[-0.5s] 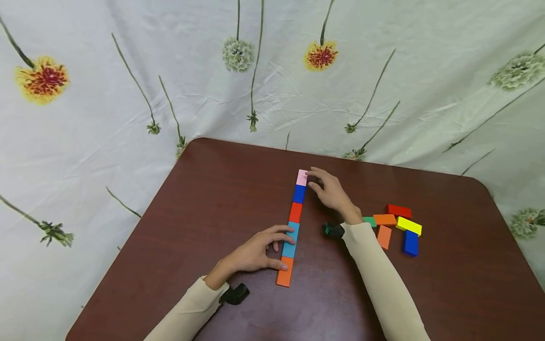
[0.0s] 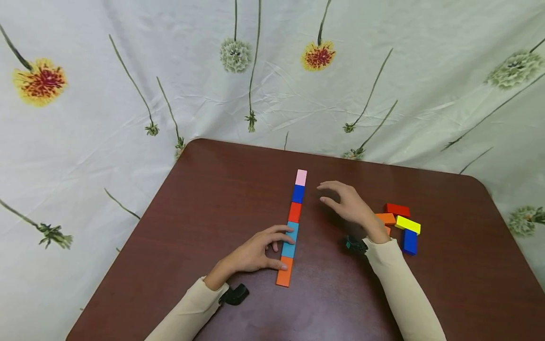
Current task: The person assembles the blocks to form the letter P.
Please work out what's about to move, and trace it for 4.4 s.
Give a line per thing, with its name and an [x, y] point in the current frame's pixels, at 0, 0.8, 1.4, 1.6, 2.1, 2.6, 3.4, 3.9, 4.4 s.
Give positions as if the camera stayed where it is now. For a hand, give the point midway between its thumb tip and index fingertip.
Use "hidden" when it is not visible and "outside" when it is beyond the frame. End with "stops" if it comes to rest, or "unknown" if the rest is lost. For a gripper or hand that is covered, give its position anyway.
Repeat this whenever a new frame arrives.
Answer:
bright orange block: [385, 219] [385, 219] [385, 219] [384, 219] [384, 219] [387, 217] [370, 196] [354, 187] [338, 184]
right hand: [309, 194] [363, 214] [372, 218] [373, 216] [373, 219] [376, 217] [358, 197] [341, 189] [326, 186]

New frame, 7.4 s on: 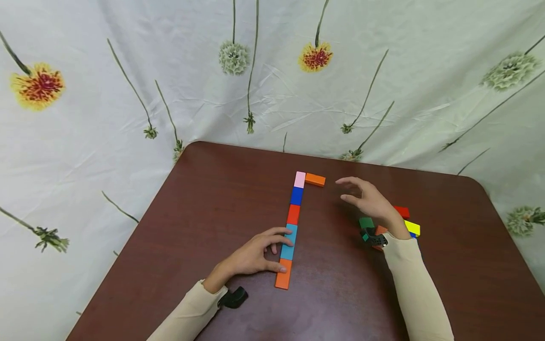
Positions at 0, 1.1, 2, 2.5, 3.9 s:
red block: [402, 211] [402, 211] [396, 209] [392, 203] [341, 189]
right hand: [328, 190] [384, 206] [388, 209] [382, 204] [331, 190]

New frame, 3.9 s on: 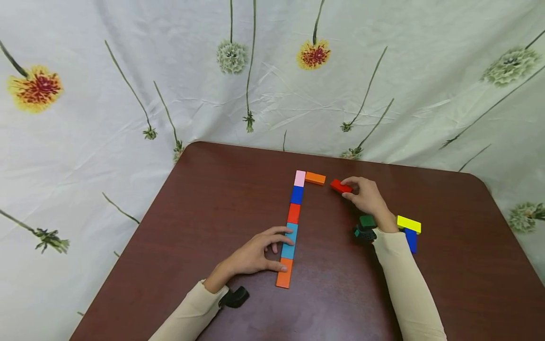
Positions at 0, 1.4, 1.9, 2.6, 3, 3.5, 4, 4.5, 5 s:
yellow block: [409, 224] [409, 224] [409, 224] [409, 224] [411, 224] [413, 223] [410, 219] [400, 208] [374, 200]
right hand: [331, 189] [326, 186] [344, 190] [381, 212] [390, 220] [389, 219] [390, 215] [382, 203] [357, 195]

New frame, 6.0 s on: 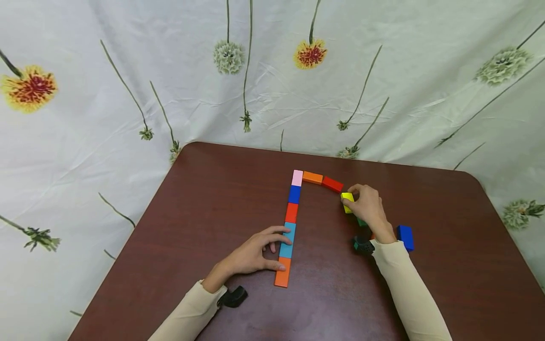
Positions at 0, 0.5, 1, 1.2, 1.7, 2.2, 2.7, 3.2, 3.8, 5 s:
salmon orange block: [378, 234] [378, 234] [378, 234] [378, 234] [378, 234] [379, 234] [379, 237] [378, 236] [350, 220] [346, 219]
right hand: [335, 196] [333, 200] [335, 199] [343, 202] [361, 220] [365, 228] [368, 233] [368, 234] [343, 220] [340, 220]

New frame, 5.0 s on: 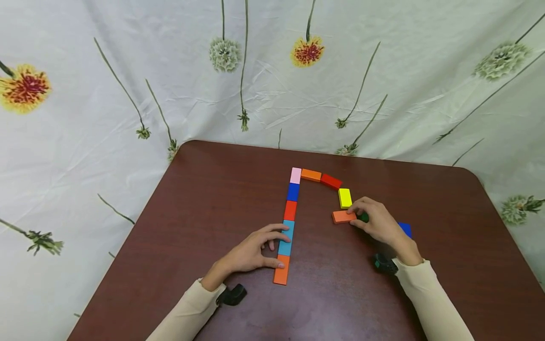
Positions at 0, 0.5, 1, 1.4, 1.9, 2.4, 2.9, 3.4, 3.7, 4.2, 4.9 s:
dark blue block: [406, 230] [406, 230] [406, 230] [406, 230] [406, 230] [406, 230] [407, 235] [403, 231] [396, 226] [372, 214] [330, 207]
right hand: [338, 218] [337, 217] [337, 215] [348, 216] [373, 224] [383, 231] [385, 232] [387, 228] [381, 223] [355, 214] [316, 209]

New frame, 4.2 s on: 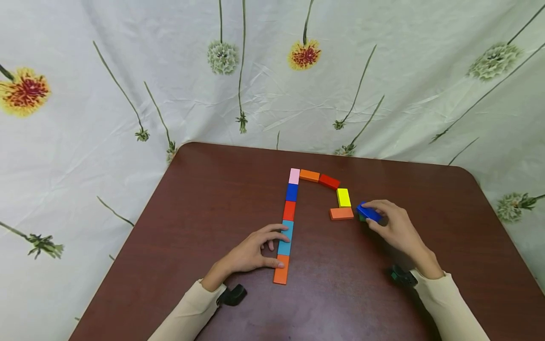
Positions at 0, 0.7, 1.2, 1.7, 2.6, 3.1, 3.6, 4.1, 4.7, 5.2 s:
dark blue block: [369, 213] [328, 207] [319, 211] stops
right hand: [353, 214] [315, 209] [305, 212] [308, 215] [313, 215] [321, 213] [346, 213] [352, 216] [356, 216] [351, 211]

